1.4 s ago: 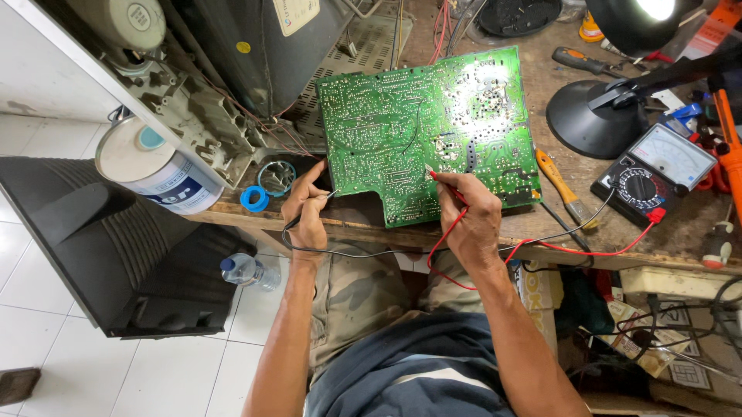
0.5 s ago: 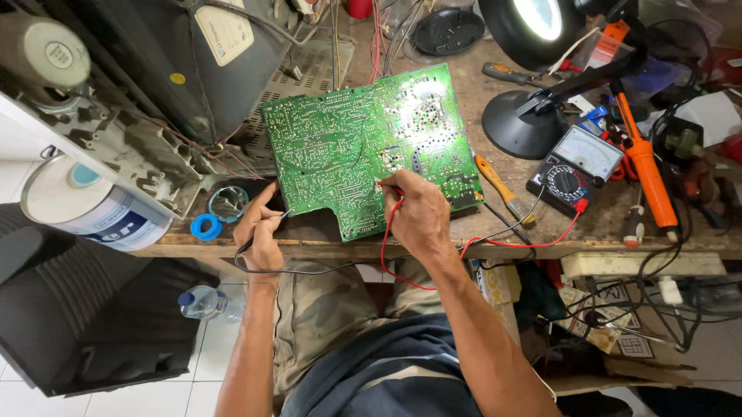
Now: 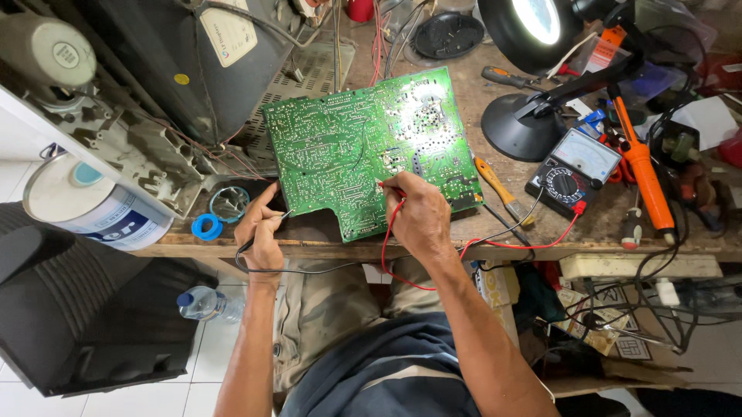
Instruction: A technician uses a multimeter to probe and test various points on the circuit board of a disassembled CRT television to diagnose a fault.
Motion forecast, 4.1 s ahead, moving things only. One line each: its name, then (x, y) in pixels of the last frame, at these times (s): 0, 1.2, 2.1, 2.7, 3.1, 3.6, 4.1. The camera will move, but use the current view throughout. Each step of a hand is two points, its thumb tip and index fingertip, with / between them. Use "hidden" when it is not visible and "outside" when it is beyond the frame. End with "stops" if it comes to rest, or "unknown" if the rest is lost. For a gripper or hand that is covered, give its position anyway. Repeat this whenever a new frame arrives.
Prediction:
black multimeter probe: (262, 232) (262, 231) (261, 225) (270, 218) stops
left hand: (276, 221)/(276, 187) (276, 220)/(277, 185) (275, 215)/(274, 185) (280, 208)/(287, 205) (283, 208)/(280, 217) stops

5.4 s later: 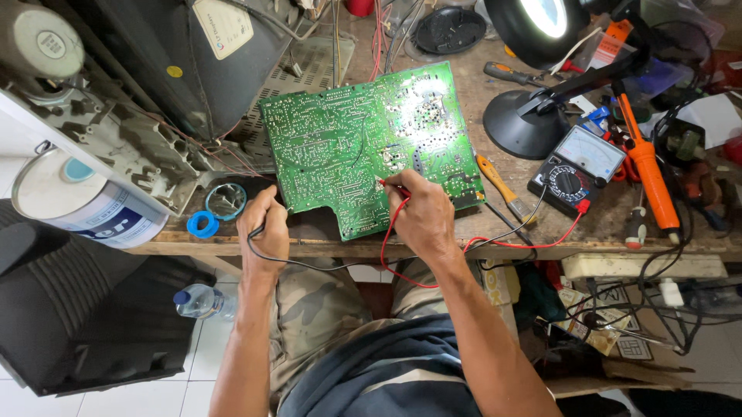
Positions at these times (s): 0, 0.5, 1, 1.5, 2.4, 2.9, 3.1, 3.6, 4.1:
red multimeter probe: (397, 190) (410, 196) (402, 292) (410, 272) (432, 263) (447, 240) (444, 239) (434, 233) (427, 237)
black multimeter probe: (264, 225) (272, 238) (287, 266) (321, 288) (302, 277) (291, 247) stops
left hand: (277, 209)/(282, 200) (283, 222)/(287, 218) (286, 252)/(288, 237) (323, 274)/(321, 260) (305, 266)/(301, 249) (292, 231)/(289, 218) (291, 232)/(287, 218) (292, 228)/(288, 214) (294, 229)/(291, 212)
right hand: (388, 190)/(383, 183) (397, 190)/(388, 179) (383, 286)/(376, 277) (392, 274)/(388, 269) (409, 263)/(399, 252) (429, 234)/(427, 225) (425, 234)/(423, 225) (414, 228)/(414, 222) (409, 228)/(407, 227)

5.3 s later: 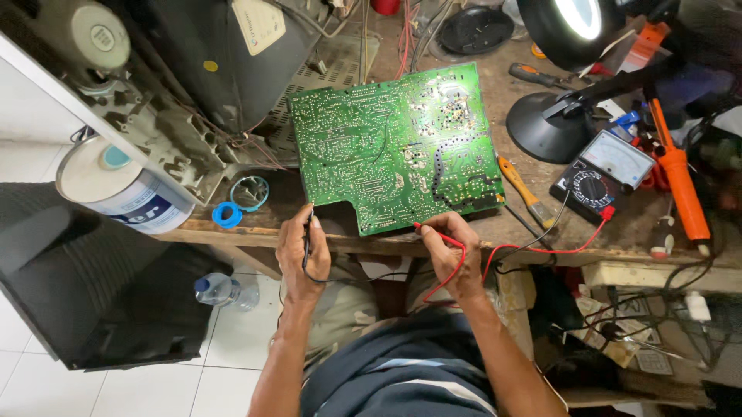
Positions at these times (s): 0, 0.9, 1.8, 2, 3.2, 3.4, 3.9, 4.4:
red multimeter probe: (441, 235) (408, 314) (562, 183) (529, 176) stops
black multimeter probe: (307, 239) (383, 302) (547, 187) (526, 185) stops
left hand: (313, 223)/(313, 207) (398, 317)/(385, 256) (360, 297)/(339, 254) (339, 296)/(317, 261) (342, 290)/(326, 263) stops
right hand: (428, 229)/(424, 227) (402, 315)/(378, 285) (565, 198)/(550, 177) (603, 185)/(590, 131) (506, 345)/(494, 341) (504, 331)/(492, 317) (499, 284)/(502, 273) (487, 272)/(493, 271)

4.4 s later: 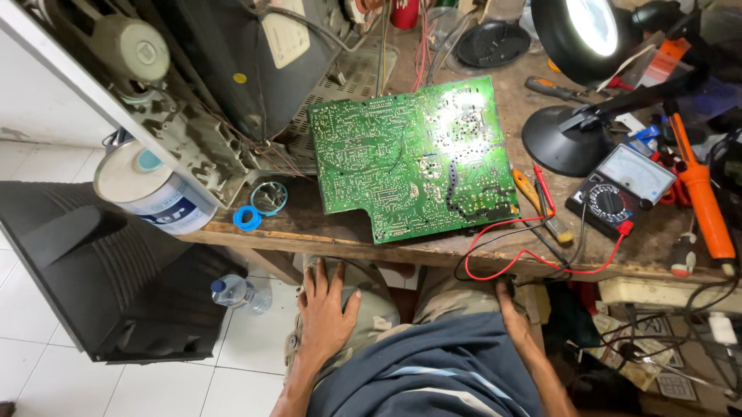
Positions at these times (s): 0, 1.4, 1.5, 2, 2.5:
small white tube with orange end: hidden (568, 357) (564, 339) (432, 300) (425, 317)
left hand: (357, 295)/(341, 267) (371, 260)/(369, 236) (408, 285)/(414, 261) (422, 308)/(426, 290) (417, 313)/(419, 314)
right hand: (501, 283)/(507, 282) (565, 359)/(558, 341) (561, 330)/(557, 311) (448, 301)/(444, 295) (423, 333)/(422, 310)

